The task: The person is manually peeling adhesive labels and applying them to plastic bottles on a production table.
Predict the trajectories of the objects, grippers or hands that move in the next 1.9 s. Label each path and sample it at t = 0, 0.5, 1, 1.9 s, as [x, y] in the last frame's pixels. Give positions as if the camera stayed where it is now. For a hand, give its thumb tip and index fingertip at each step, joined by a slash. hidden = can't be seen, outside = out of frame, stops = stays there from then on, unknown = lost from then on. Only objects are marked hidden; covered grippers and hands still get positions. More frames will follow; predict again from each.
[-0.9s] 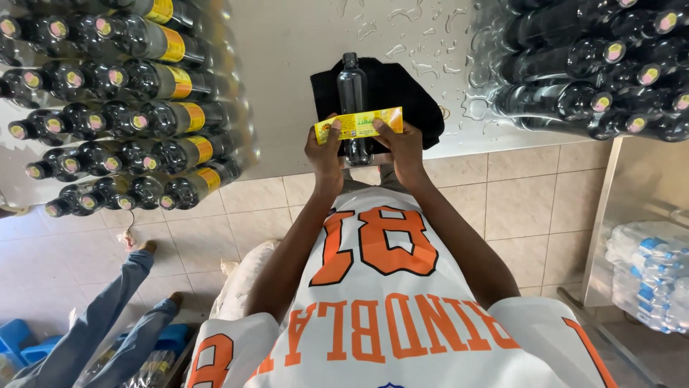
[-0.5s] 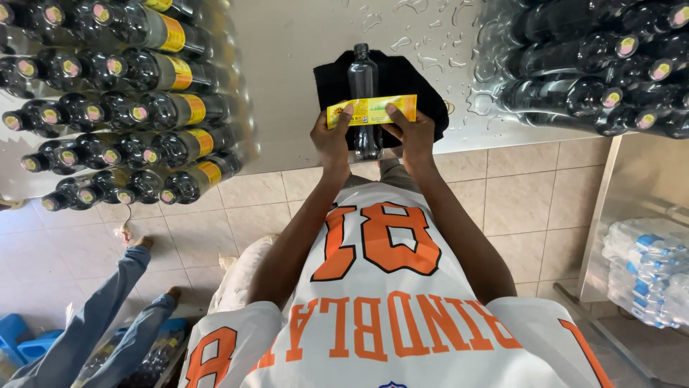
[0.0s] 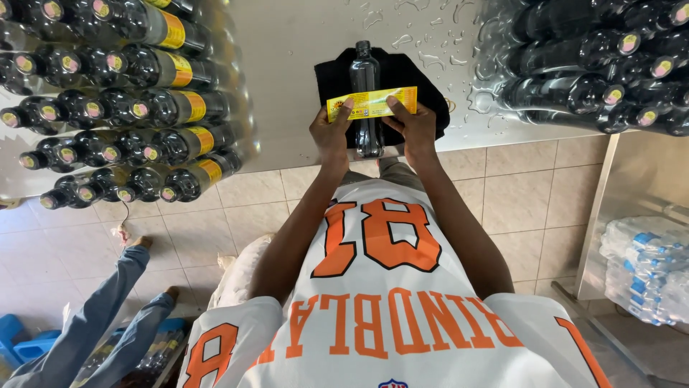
yellow adhesive label: [371, 105] [371, 106] [370, 106] [417, 87]
dark plastic bottle: [366, 100] [366, 100] [366, 100] [414, 71]
left hand: [353, 99]/[347, 107] [352, 100]/[346, 107] [352, 100]/[347, 107] [392, 80]/[386, 69]
right hand: [386, 97]/[389, 100] [386, 99]/[388, 102] [385, 99]/[388, 101] [385, 136]/[397, 103]

